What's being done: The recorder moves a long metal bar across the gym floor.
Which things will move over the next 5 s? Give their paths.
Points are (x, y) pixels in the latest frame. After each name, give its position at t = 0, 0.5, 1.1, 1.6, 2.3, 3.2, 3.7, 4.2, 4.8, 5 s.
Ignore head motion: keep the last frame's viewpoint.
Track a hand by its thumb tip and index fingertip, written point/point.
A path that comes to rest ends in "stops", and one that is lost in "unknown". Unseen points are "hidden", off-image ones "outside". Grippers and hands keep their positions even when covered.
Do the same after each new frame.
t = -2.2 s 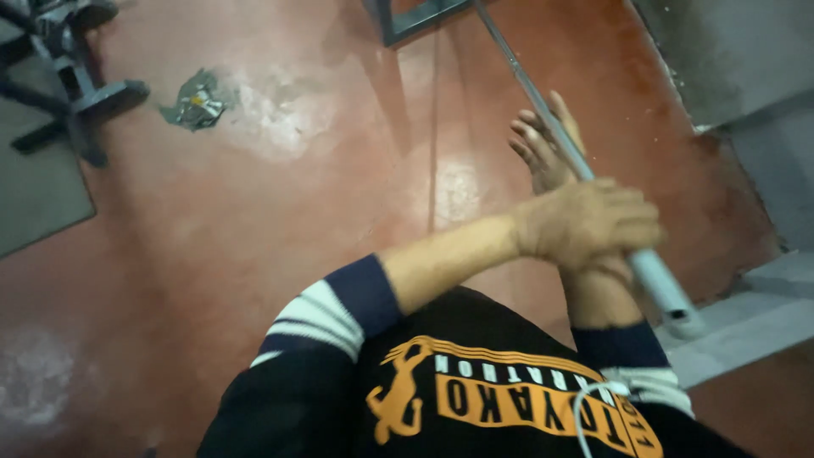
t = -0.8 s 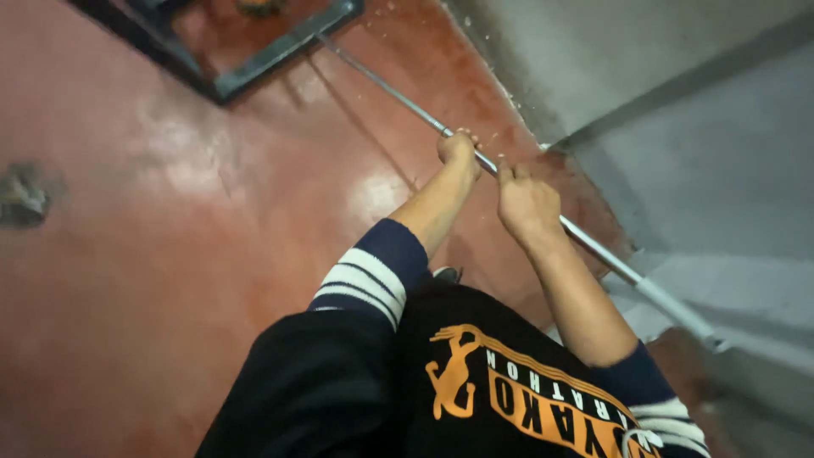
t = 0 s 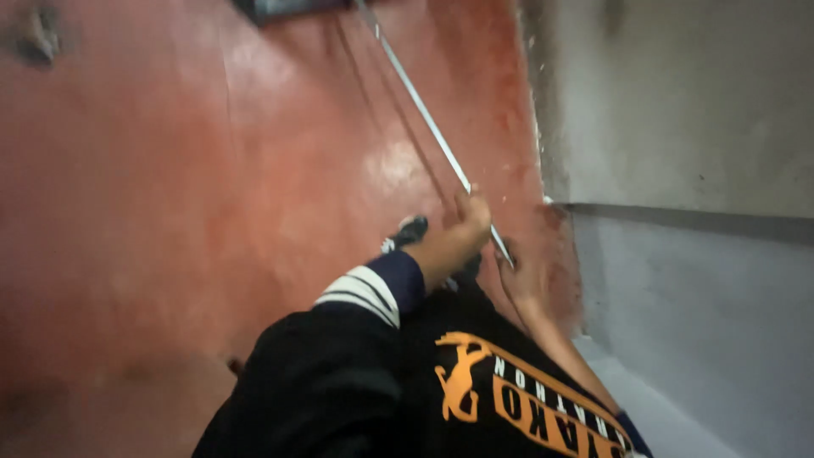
long metal-handled mop with round orange head: (445, 149) (438, 104) (421, 68) (414, 75) (391, 52) (402, 85) (451, 159) (406, 162) (383, 143) (384, 141)
left hand: (476, 180)/(477, 189) (478, 133)/(471, 126) (448, 92)/(444, 89) (464, 124)/(455, 115) (436, 97)/(443, 109) (442, 117)/(448, 119) (485, 187)/(485, 188) (458, 204)/(448, 195) (445, 199)/(435, 192) (442, 196)/(432, 188)
right hand: (500, 265)/(503, 250) (497, 179)/(493, 157) (469, 118)/(467, 100) (480, 154)/(480, 130) (429, 106)/(423, 84) (477, 187)/(474, 161) (537, 278)/(534, 254) (502, 282)/(499, 260) (472, 283)/(472, 260) (467, 276)/(466, 254)

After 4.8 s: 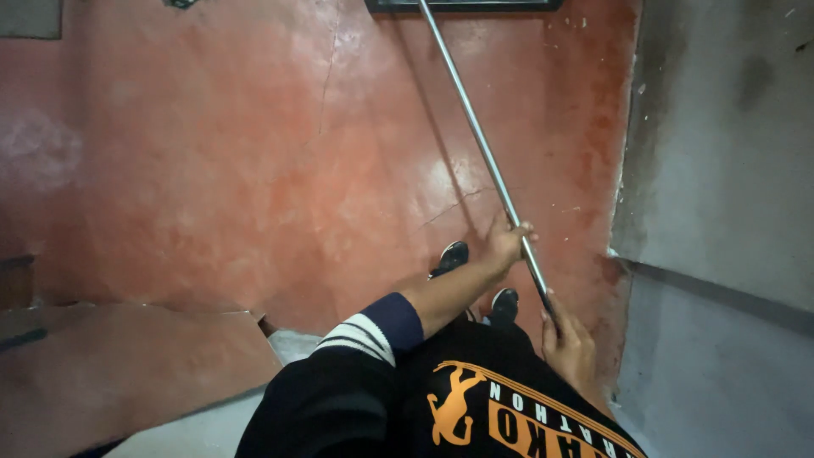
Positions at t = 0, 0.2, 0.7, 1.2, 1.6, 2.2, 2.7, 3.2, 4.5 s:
long metal-handled mop with round orange head: (486, 153) (485, 151) (492, 175) (535, 202) (509, 217) (446, 198) (399, 222) (416, 241) (441, 233)
left hand: (527, 223)/(518, 214) (523, 219)/(514, 208) (522, 244)/(518, 234) (557, 250)/(542, 239) (537, 287)/(521, 273) (481, 262)/(467, 244) (469, 284)/(461, 277) (444, 278)/(453, 262) (489, 311)/(496, 278)
right hand: (545, 314)/(551, 292) (537, 306)/(542, 283) (529, 325)/(539, 305) (562, 344)/(575, 324) (543, 380)/(551, 359) (496, 344)/(504, 326) (479, 364)/(488, 341) (446, 313)/(451, 288) (502, 351)/(508, 323)

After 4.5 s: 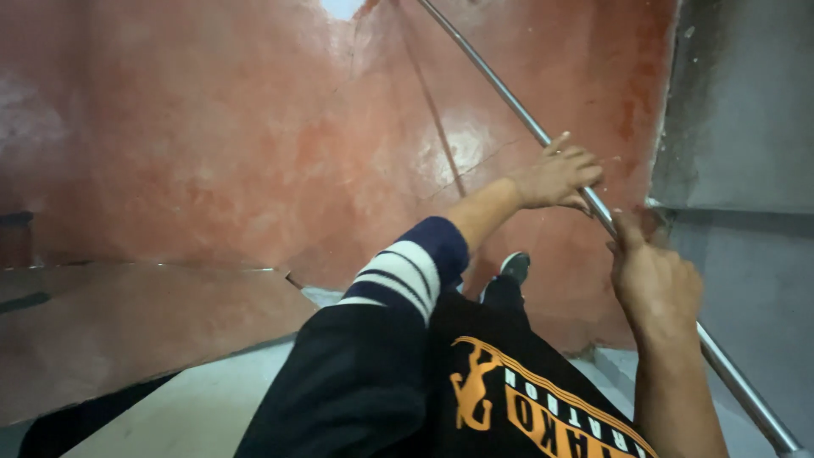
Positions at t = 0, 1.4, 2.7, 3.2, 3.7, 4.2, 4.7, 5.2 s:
long metal-handled mop with round orange head: (541, 135) (436, 183) (341, 209) (323, 303) (319, 268) (286, 180) (236, 91) (194, 58)
left hand: (589, 219)/(593, 186) (496, 227)/(480, 204) (400, 205)/(395, 201) (330, 251)/(298, 258) (336, 205)/(313, 213) (314, 132)/(291, 148) (314, 65)/(308, 67) (200, 28)/(201, 24)
right hand: (622, 246)/(624, 220) (521, 239)/(513, 219) (455, 284)/(414, 232) (393, 395)/(380, 377) (373, 384)/(397, 376) (339, 252)/(361, 248) (313, 150)/(337, 142) (204, 82)/(218, 77)

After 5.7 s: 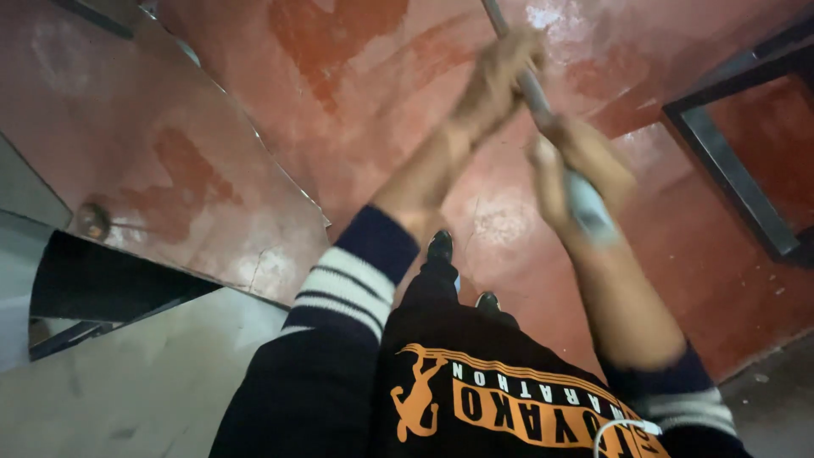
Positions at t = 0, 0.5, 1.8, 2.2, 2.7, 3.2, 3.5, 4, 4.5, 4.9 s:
long metal-handled mop with round orange head: (530, 89) (570, 240) outside outside outside outside outside (602, 355) outside outside
left hand: (531, 43)/(534, 69) (587, 201)/(556, 205) outside outside outside outside (654, 381)/(642, 358) (584, 281)/(591, 258) outside outside
right hand: (547, 136)/(544, 133) (573, 347)/(599, 364) outside outside outside outside outside outside outside outside

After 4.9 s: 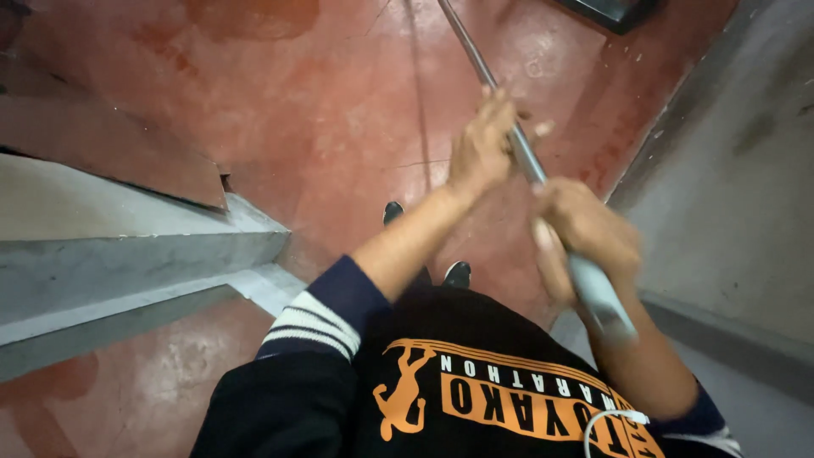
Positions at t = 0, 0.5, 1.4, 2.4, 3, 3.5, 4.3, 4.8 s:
long metal-handled mop with round orange head: (519, 140) (456, 67) outside outside outside outside outside outside
left hand: (543, 128)/(521, 113) (494, 79)/(473, 45) outside outside outside outside outside outside
right hand: (543, 220)/(550, 239) (449, 133)/(462, 159) outside outside outside outside outside outside

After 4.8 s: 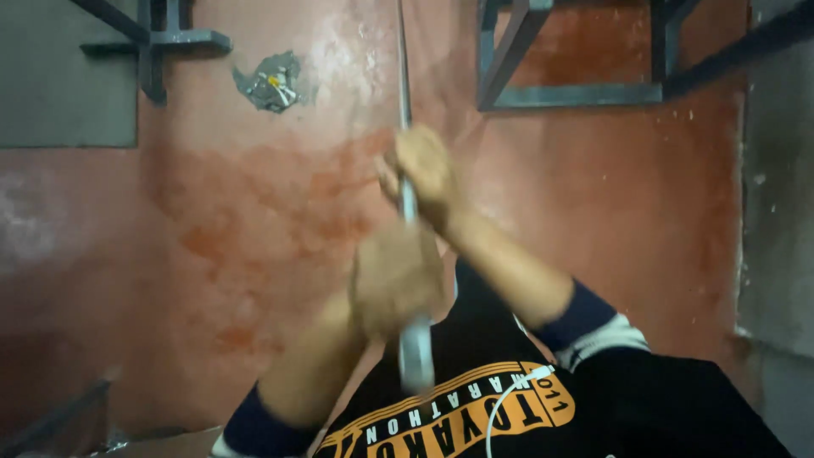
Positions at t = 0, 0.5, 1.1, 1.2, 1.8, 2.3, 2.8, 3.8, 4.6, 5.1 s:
long metal-handled mop with round orange head: (407, 159) (399, 191) (487, 357) (491, 366) (459, 207) (439, 143) outside outside (408, 186) (432, 435)
left hand: (442, 263)/(423, 250) (439, 297)/(421, 254) outside outside (503, 330)/(484, 319) (500, 310)/(469, 287) (526, 82)/(513, 50) (546, 46)/(531, 32) (436, 365)/(423, 322) outside
right hand: (379, 161)/(395, 169) (384, 162)/(391, 158) (466, 411)/(470, 392) (474, 424)/(473, 399) (448, 234)/(438, 216) (424, 207)/(420, 177) (459, 46)/(454, 21) (476, 9)/(469, 6) (391, 223)/(407, 212) (398, 457)/(422, 434)

